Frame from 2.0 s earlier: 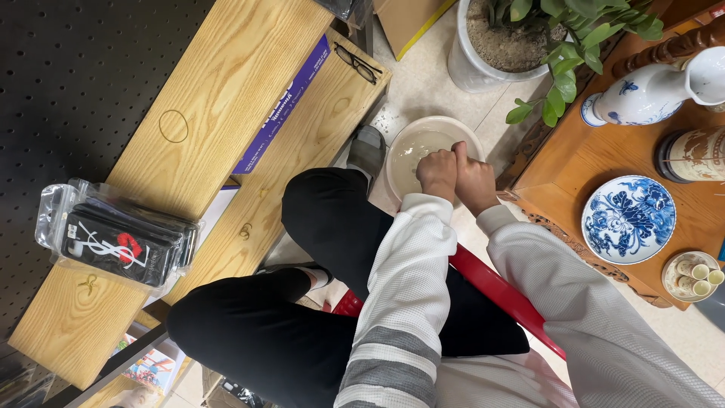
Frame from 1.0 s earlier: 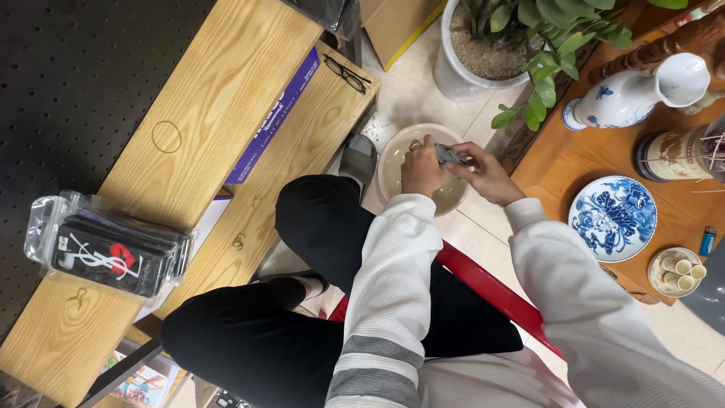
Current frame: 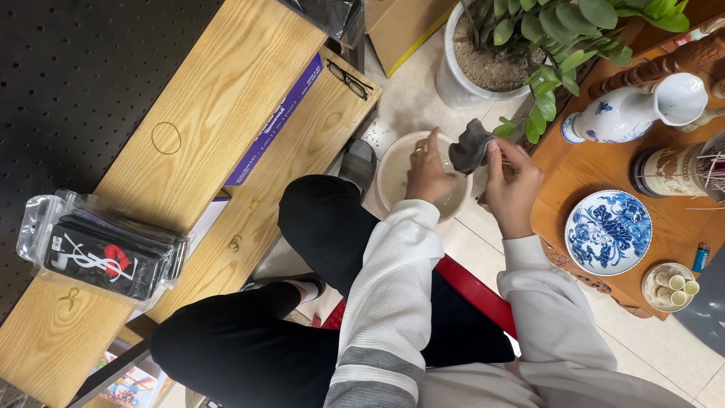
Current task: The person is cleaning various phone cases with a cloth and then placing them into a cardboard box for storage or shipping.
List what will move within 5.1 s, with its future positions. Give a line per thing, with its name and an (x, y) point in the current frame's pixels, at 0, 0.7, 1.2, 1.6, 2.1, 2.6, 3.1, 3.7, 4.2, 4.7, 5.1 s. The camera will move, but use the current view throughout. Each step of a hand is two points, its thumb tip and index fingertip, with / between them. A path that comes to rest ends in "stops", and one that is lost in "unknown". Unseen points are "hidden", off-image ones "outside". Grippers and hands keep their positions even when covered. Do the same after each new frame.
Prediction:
grey cleaning cloth: (470, 147) (475, 164) (465, 169) (477, 183) (475, 193) (470, 181) (472, 185) (469, 178) (467, 173) (475, 182) (468, 176)
left hand: (453, 178)/(437, 128) (453, 170)/(459, 161) (447, 171)/(452, 162) (454, 169)/(455, 166) (465, 180)/(468, 190) (481, 191)/(463, 201) (464, 172)/(454, 185) (476, 172)/(467, 181) (465, 166)/(459, 187) (468, 172)/(457, 180) (471, 169)/(461, 176)
right hand: (495, 145)/(488, 137) (489, 142)/(483, 139) (465, 164)/(459, 159) (507, 139)/(474, 162) (440, 218)/(450, 179) (469, 192)/(454, 169) (461, 197)/(450, 166) (464, 191)/(470, 193) (461, 173)/(469, 155) (462, 211)/(448, 173) (461, 196)/(459, 189)

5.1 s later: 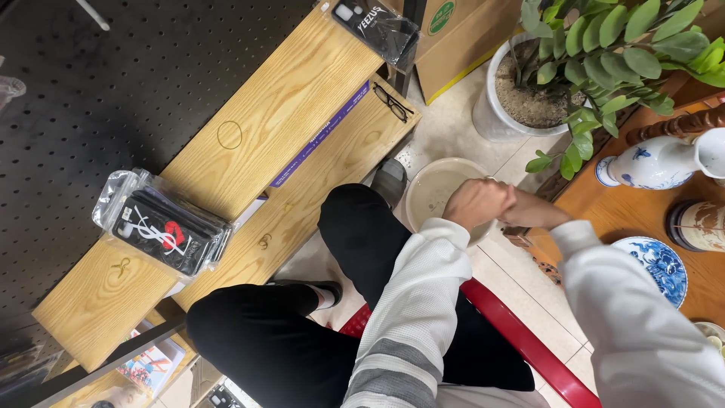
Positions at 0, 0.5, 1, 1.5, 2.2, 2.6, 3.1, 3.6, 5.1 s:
grey cleaning cloth: (504, 201) (496, 194) (490, 187) hidden hidden hidden hidden hidden (183, 204)
left hand: (507, 195)/(496, 201) (484, 185)/(485, 203) (484, 185)/(483, 203) (482, 187)/(479, 201) (499, 184)/(487, 199) (480, 185)/(485, 198) (477, 192)/(474, 201) (459, 160)/(456, 143) (177, 213)/(170, 210)
right hand: (494, 221)/(491, 215) (486, 199)/(495, 181) (489, 191)/(491, 184) (470, 219)/(472, 180) (482, 198)/(492, 181) (487, 197)/(493, 183) (483, 208)/(484, 191) (462, 187)/(466, 176) (192, 197)/(185, 164)

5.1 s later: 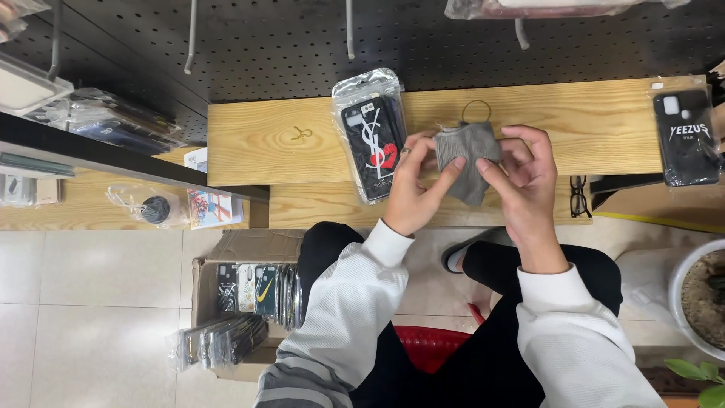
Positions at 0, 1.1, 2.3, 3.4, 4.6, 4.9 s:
grey cleaning cloth: (467, 159) (455, 183) (437, 144) (475, 163) (499, 148) (506, 145)
bagged black YSL phone case with red lips: (373, 145) (373, 145) (373, 145) (373, 145) (374, 136) (370, 130)
left hand: (462, 163)/(449, 153) (447, 169)/(440, 163) (430, 149)/(408, 122) (450, 176)/(446, 158) (410, 160)/(352, 117) (396, 155)/(355, 111)
right hand: (479, 160)/(505, 133) (462, 192)/(479, 187) (443, 194)/(479, 117) (477, 179)/(482, 154) (492, 147)/(513, 164) (502, 145)/(521, 156)

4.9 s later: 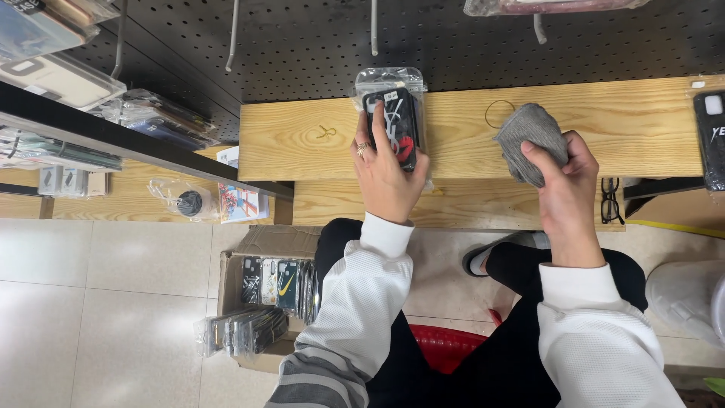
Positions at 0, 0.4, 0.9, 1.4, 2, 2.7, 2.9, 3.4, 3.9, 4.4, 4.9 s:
grey cleaning cloth: (530, 143) (525, 147) (523, 158) (466, 168) (455, 174) (485, 157) (547, 141) (475, 160) (446, 179) (531, 140) (516, 153)
bagged black YSL phone case with red lips: (393, 128) (392, 116) (477, 144) (448, 127) (448, 132) (471, 151) (492, 171) (449, 138) (407, 129) (471, 153) (475, 146)
left hand: (418, 152)/(379, 107) (417, 144)/(386, 104) (477, 167)/(444, 120) (425, 139)/(432, 120) (417, 149)/(431, 139) (456, 155)/(479, 142) (479, 173)/(500, 160) (423, 144)/(440, 133) (378, 136)/(394, 122) (440, 148)/(455, 144) (450, 154)/(471, 143)
right hand: (526, 143)/(546, 154) (520, 145)/(540, 155) (495, 152)/(508, 130) (457, 182)/(448, 170) (449, 188)/(439, 176) (476, 170)/(475, 157) (533, 147)/(544, 131) (466, 174)/(462, 160) (440, 191)/(427, 183) (516, 150)/(516, 139) (507, 152)/(508, 145)

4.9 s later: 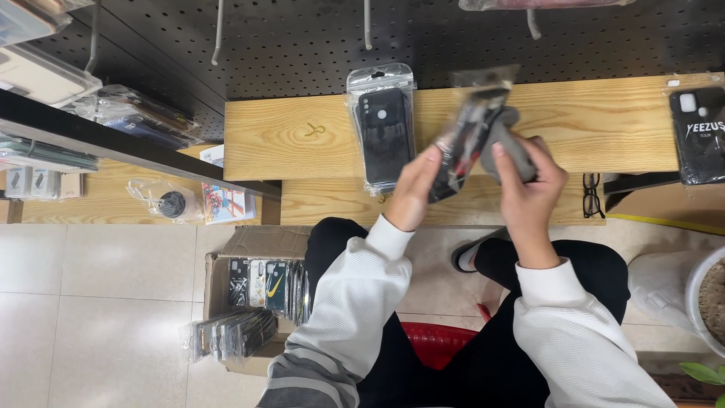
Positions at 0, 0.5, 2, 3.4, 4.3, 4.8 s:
grey cleaning cloth: (506, 147) (539, 137) (452, 166) (472, 157) (527, 143) (487, 149)
bagged black YSL phone case with red lips: (467, 141) (491, 162) (405, 125) (432, 133) (475, 162) (470, 163)
left hand: (442, 150)/(462, 138) (467, 172)/(489, 169) (380, 142)/(391, 121) (407, 132)/(419, 117) (459, 162)/(468, 148) (466, 154)/(472, 136)
right hand: (497, 147)/(498, 139) (529, 139)/(533, 123) (446, 181)/(442, 170) (466, 168)/(460, 156) (514, 154)/(517, 142) (474, 163)/(474, 145)

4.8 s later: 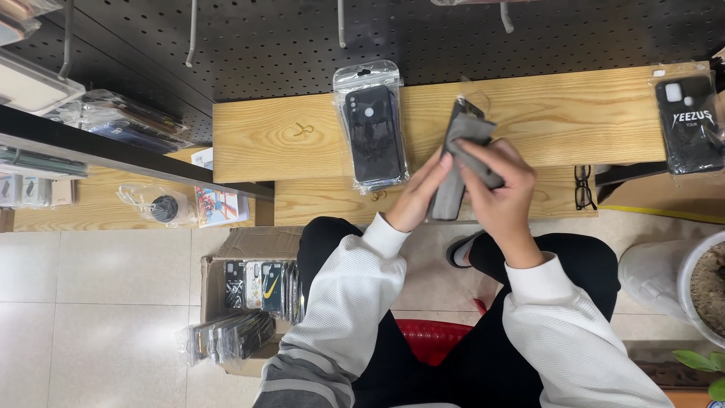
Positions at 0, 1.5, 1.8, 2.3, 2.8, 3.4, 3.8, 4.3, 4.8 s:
grey cleaning cloth: (472, 145) (442, 160) (492, 136) (446, 160) (418, 178) (430, 169) (505, 132) (463, 188) (516, 154)
bagged black YSL phone case with red lips: (457, 159) (417, 141) (455, 160) (437, 143) (397, 133) (399, 137) (447, 160) (433, 141) (483, 134)
left hand: (451, 150)/(458, 132) (396, 145)/(403, 133) (438, 154)/(452, 146) (422, 135)/(439, 125) (369, 128)/(408, 109) (370, 131)/(397, 122) (420, 146)/(433, 139) (438, 148)/(423, 107) (391, 135)/(384, 110)
right hand: (460, 159)/(459, 141) (439, 181)/(429, 166) (477, 149)/(476, 131) (440, 179)/(429, 162) (422, 191)/(406, 184) (429, 183)/(413, 173) (491, 139)/(491, 124) (439, 188)/(441, 162) (483, 148)/(489, 152)

